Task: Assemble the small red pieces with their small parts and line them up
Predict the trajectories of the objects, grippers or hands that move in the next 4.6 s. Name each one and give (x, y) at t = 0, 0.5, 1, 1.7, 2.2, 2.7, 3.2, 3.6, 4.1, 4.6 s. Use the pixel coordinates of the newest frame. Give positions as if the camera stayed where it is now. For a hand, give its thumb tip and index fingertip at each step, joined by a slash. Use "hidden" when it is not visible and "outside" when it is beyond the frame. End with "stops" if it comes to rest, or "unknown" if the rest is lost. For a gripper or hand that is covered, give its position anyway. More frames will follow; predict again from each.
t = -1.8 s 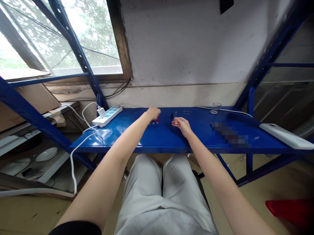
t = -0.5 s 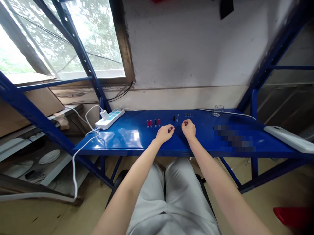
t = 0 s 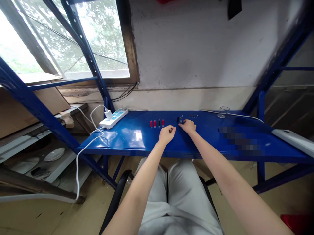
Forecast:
small black cylindrical piece: (178, 121) (178, 119) (176, 127) (174, 128) (178, 125) (177, 125) stops
left hand: (175, 128)/(176, 132) (175, 129)/(175, 132) (175, 130)/(175, 127) (172, 129)/(174, 126) (169, 126)/(170, 124) (170, 126)/(171, 125) (169, 125)/(170, 124) (170, 125)/(171, 125) (172, 127)/(172, 127) (169, 125)/(168, 125)
right hand: (179, 124)/(183, 123) (176, 122)/(178, 122) (176, 129)/(176, 130) (176, 129)/(172, 127) (179, 124)/(177, 124) (178, 126)/(176, 124) (178, 126)/(176, 124) (178, 126)/(175, 124) (176, 128)/(173, 122) (174, 127)/(174, 125)

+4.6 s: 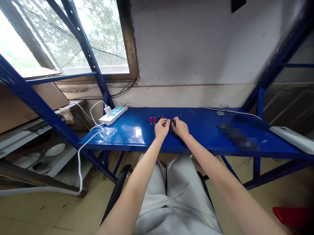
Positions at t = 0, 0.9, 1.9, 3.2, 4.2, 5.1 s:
small black cylindrical piece: (174, 122) (166, 119) (166, 119) (166, 119) (166, 119) (173, 125)
left hand: (168, 121)/(168, 121) (157, 119)/(160, 121) (169, 125)/(170, 129) (156, 120)/(159, 122) (156, 119)/(159, 122) (168, 122)/(169, 121)
right hand: (173, 123)/(173, 121) (165, 122)/(166, 122) (172, 127)/(172, 129) (172, 124)/(171, 123) (166, 123)/(167, 123) (172, 125)/(172, 125)

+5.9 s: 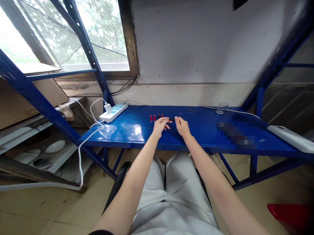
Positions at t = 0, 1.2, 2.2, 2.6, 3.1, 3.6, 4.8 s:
small black cylindrical piece: (172, 120) (172, 120) (172, 122) (171, 121) (171, 121) (171, 121) (166, 121)

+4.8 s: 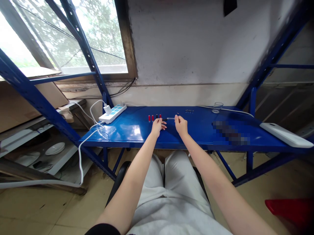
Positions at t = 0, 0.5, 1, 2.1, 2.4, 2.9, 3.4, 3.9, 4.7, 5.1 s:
small black cylindrical piece: (163, 121) (165, 122) (166, 122) (169, 121) (176, 115) stops
left hand: (162, 118)/(163, 120) (166, 118)/(166, 122) (165, 118)/(168, 120) (164, 119)/(165, 120) (165, 121)/(166, 122) (165, 122)/(167, 123) (166, 122)/(167, 123) (166, 122)/(167, 123) (153, 119)/(156, 119) (153, 118)/(156, 119)
right hand: (177, 116)/(176, 123) (168, 122)/(169, 125) (167, 123)/(167, 127) (168, 122)/(170, 124) (175, 116)/(176, 118) (176, 116)/(177, 116) (177, 116)/(177, 116) (176, 116)/(178, 116) (180, 119)/(181, 117) (167, 122)/(167, 119)

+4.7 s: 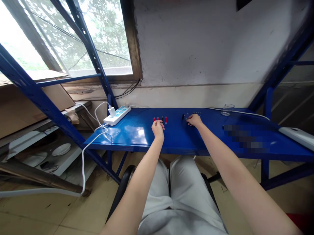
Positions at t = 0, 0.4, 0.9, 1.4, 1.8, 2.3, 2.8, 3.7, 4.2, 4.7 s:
small red cylindrical piece: (166, 119) (166, 119) (166, 120) (167, 120) (173, 119) (174, 122) (175, 122) (171, 124) stops
small clear tube: hidden hidden hidden hidden hidden hidden hidden (178, 116) (172, 120) hidden
left hand: (159, 121)/(162, 122) (159, 121)/(161, 122) (159, 121)/(161, 122) (159, 121)/(162, 122) (166, 119)/(167, 119) (173, 121)/(172, 121) (174, 122)/(173, 121) (170, 119)/(170, 122) stops
right hand: (187, 121)/(188, 119) (173, 125)/(173, 122) (165, 124)/(166, 121) (166, 123)/(166, 122) (173, 120)/(171, 118) (178, 121)/(174, 117) (180, 119)/(179, 125) (184, 117)/(182, 122) (172, 124)/(172, 125) (170, 126)/(170, 127)

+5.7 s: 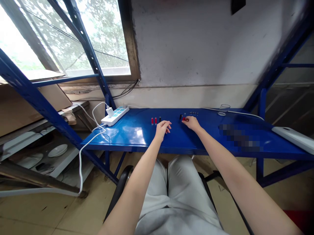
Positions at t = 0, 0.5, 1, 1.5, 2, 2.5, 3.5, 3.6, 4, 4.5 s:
small black cylindrical piece: (160, 119) (160, 119) (160, 119) (160, 119) (160, 119) (160, 119) (165, 117) (168, 116) (174, 118) (169, 120)
left hand: (169, 122)/(171, 124) (170, 122)/(172, 125) (170, 123)/(172, 125) (163, 121)/(164, 123) (154, 122)/(156, 123) (153, 122)/(155, 123) (154, 122)/(156, 123) (154, 122)/(156, 123) (159, 120)/(161, 123) (170, 121)/(169, 119)
right hand: (183, 121)/(184, 122) (180, 121)/(182, 121) (184, 122)/(184, 122) (183, 121)/(186, 123) (184, 122)/(186, 123) (163, 124)/(163, 120) (164, 119)/(163, 117) (168, 118)/(167, 115) (175, 119)/(173, 115) (174, 120)/(169, 117)

